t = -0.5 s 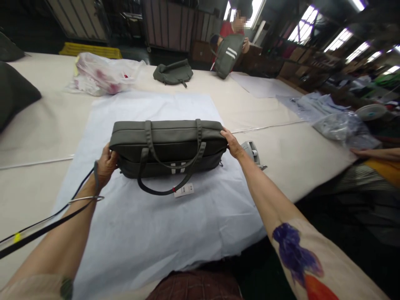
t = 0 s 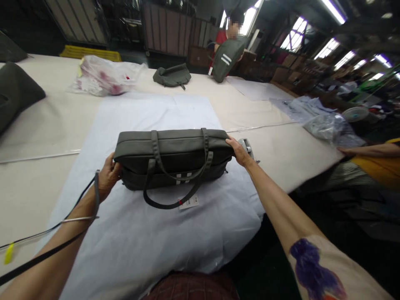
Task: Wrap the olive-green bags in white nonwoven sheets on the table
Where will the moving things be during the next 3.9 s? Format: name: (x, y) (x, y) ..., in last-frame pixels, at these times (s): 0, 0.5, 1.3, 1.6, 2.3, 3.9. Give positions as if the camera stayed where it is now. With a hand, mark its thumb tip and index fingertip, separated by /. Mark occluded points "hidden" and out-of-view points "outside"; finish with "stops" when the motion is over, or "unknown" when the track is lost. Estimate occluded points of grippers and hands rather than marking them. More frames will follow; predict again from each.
olive-green bag with white stripes: (173, 158) (175, 166) (175, 166) (171, 168) (177, 167) (173, 167)
left hand: (122, 158)/(120, 152) (132, 197)/(133, 189) (188, 250)/(195, 201) (169, 218)/(173, 219) (122, 164)/(126, 154) (185, 140)/(183, 131)

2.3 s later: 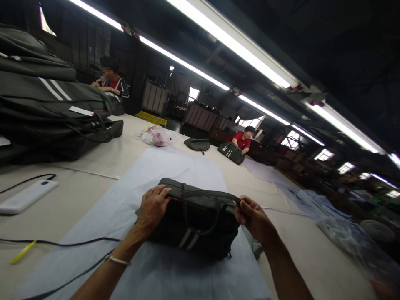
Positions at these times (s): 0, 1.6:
olive-green bag with white stripes: (191, 218) (181, 220)
left hand: (168, 198)/(170, 192) (206, 195)/(205, 188)
right hand: (241, 203)/(239, 208) (202, 197)/(203, 197)

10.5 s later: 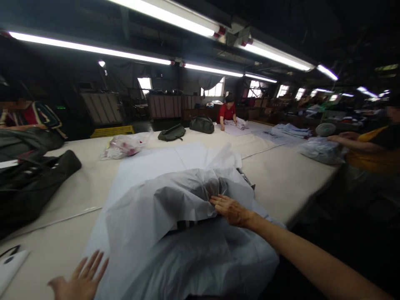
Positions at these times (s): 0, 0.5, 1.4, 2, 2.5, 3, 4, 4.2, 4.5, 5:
white nonwoven wrapping sheet: (181, 198) (176, 201) (175, 198) (191, 197) (202, 198) (206, 192) (208, 188) (206, 186) (206, 187) (204, 184)
right hand: (224, 212)/(212, 211) (224, 210)/(212, 210) (223, 208)/(216, 211) (221, 209)/(216, 211) (237, 193)/(234, 191) (237, 168)/(239, 173) (227, 159)/(231, 162) (230, 158)/(231, 161) (231, 162)/(233, 164) (225, 160)/(225, 158)

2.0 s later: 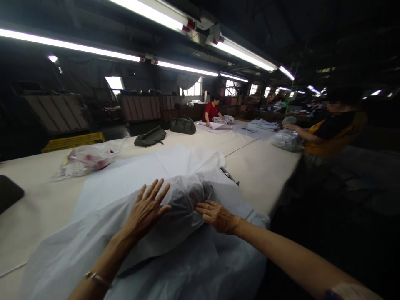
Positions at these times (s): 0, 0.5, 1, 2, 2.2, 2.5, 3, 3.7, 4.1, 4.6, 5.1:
white nonwoven wrapping sheet: (172, 212) (185, 210) (189, 201) (191, 196) (189, 195) (189, 195) (186, 193) (178, 208) (178, 210) (169, 215) (171, 218)
left hand: (170, 205)/(170, 186) (189, 211)/(193, 192) (188, 210)/(192, 190) (188, 214)/(193, 194) (188, 213)/(192, 195) (187, 212)/(192, 195) (188, 212)/(191, 193) (191, 215)/(197, 199) (192, 217)/(198, 202) (194, 221)/(199, 203) (196, 217)/(201, 202)
right hand: (207, 218)/(202, 221) (221, 199)/(218, 197) (220, 170)/(222, 175) (209, 161)/(213, 163) (212, 159)/(213, 162) (213, 163)/(215, 165) (207, 162)/(207, 160) (197, 194)/(194, 180) (228, 217)/(227, 221) (205, 221)/(204, 222) (243, 236)/(243, 239)

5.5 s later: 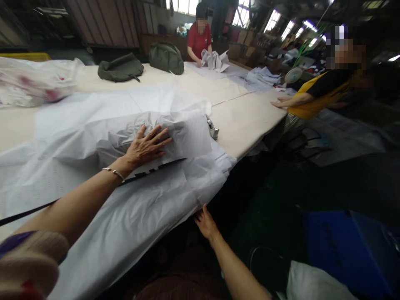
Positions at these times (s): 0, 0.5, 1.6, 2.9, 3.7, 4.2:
white nonwoven wrapping sheet: (138, 158) (134, 159) (126, 160) (139, 129) (129, 168) (115, 174)
left hand: (164, 152)/(171, 140) (164, 152)/(172, 141) (162, 153)/(170, 141) (144, 134)/(144, 115) (35, 290)/(48, 286) (74, 246)/(80, 242)
right hand: (206, 205)/(201, 204) (202, 209)/(202, 210) (197, 193)/(199, 204) (150, 109)/(150, 118) (158, 118)/(157, 118) (158, 119)/(156, 119)

